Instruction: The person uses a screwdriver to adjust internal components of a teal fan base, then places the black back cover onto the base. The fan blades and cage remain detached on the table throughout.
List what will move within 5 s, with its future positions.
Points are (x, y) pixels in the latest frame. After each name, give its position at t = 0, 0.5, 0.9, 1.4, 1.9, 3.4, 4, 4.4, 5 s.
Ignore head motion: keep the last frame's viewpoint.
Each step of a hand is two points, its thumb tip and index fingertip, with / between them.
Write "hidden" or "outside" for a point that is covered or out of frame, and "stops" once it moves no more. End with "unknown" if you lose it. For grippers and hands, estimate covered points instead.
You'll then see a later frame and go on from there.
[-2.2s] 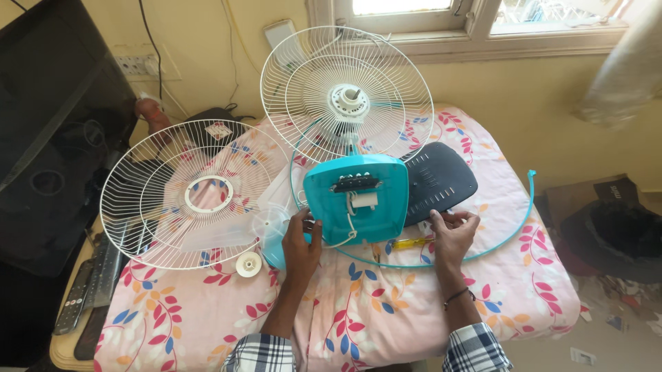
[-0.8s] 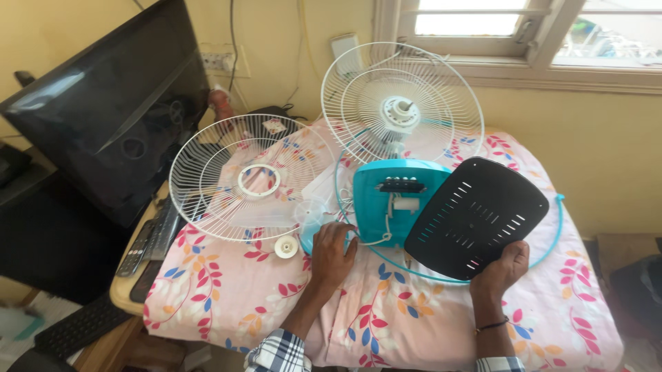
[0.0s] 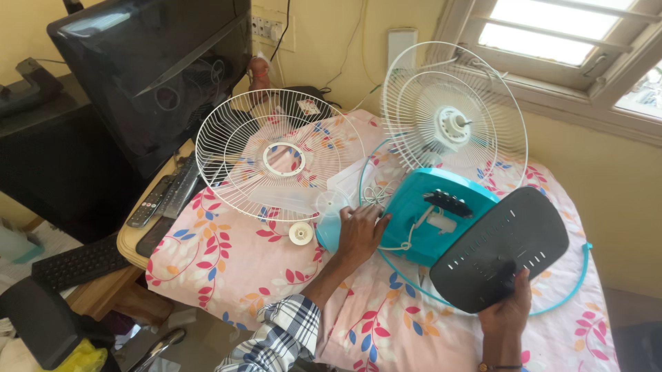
black slotted base cover: (500, 250) (486, 246) (495, 244) (496, 243) (501, 245) (490, 247) (471, 233) (459, 228) (455, 225)
teal table fan body with rear cage: (439, 180) (441, 181) (444, 181) (447, 178) (457, 171) (453, 170) (456, 168) (463, 173) (464, 174)
left hand: (387, 217)/(382, 214) (397, 216)/(389, 211) (394, 247)/(385, 205) (396, 250)/(382, 204) (401, 254)/(384, 204) (406, 250)/(382, 206) (402, 247)/(389, 207) (400, 242)/(390, 209) (397, 237)/(387, 205)
right hand: (527, 270)/(513, 254) (505, 266)/(502, 253) (516, 264)/(507, 249) (521, 265)/(504, 247) (528, 267)/(507, 249) (518, 268)/(507, 251) (492, 255)/(488, 246) (473, 246)/(519, 245) (479, 253)/(516, 234)

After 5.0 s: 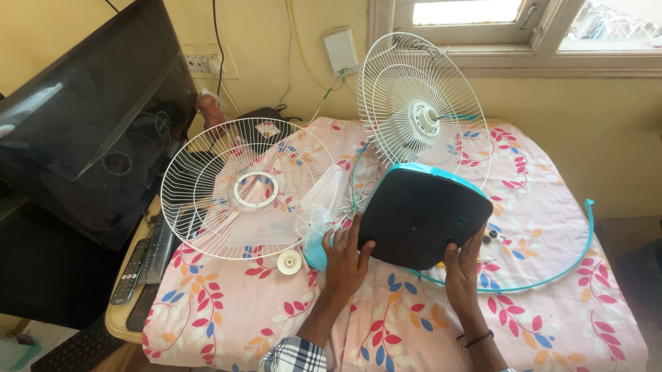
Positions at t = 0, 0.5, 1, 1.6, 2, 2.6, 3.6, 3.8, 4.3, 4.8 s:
black slotted base cover: (424, 219) (419, 215) (423, 219) (425, 219) (421, 219) (419, 219) (420, 220) (422, 219) (423, 212) (423, 205)
left hand: (372, 242)/(356, 212) (371, 240)/(353, 211) (382, 247)/(361, 228) (399, 231)/(364, 171) (406, 225)/(387, 193) (405, 223)/(375, 183) (406, 226)/(391, 198) (408, 226)/(391, 197) (409, 219)/(392, 190) (406, 212)/(393, 188)
right hand: (452, 242)/(483, 217) (448, 238)/(472, 215) (460, 237)/(456, 226) (459, 238)/(456, 226) (456, 237)/(454, 227) (453, 236)/(454, 227) (442, 198)/(435, 196) (447, 190)/(441, 187) (461, 173)/(458, 168) (456, 188)/(452, 184)

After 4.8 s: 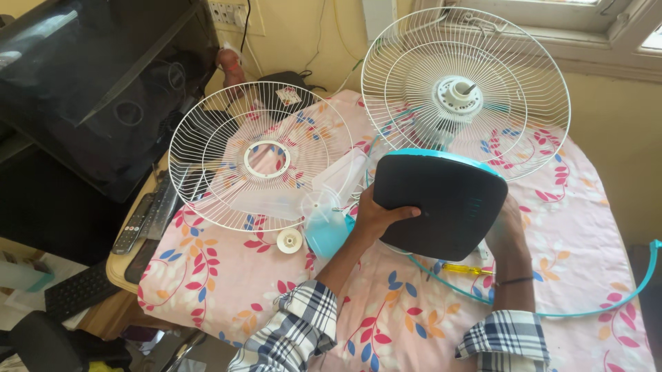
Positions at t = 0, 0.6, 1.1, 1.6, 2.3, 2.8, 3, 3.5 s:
black slotted base cover: (439, 207) (437, 212) (438, 211) (422, 212) (418, 213) (414, 210) stops
teal table fan body with rear cage: (439, 151) (448, 149) (443, 147) (432, 157) (430, 162) stops
teal plastic cage rim strip: (540, 315) (526, 348) (481, 344) (470, 342) (453, 321) stops
left hand: (418, 212)/(408, 183) (420, 215)/(411, 188) (420, 215)/(408, 191) (410, 215)/(398, 190) stops
right hand: (479, 192)/(476, 186) (449, 298)/(461, 284) (393, 298)/(380, 283) (379, 299)/(378, 283) (517, 247)/(519, 239) (518, 243)/(519, 236) (497, 230)/(498, 222) (488, 237)/(484, 229)

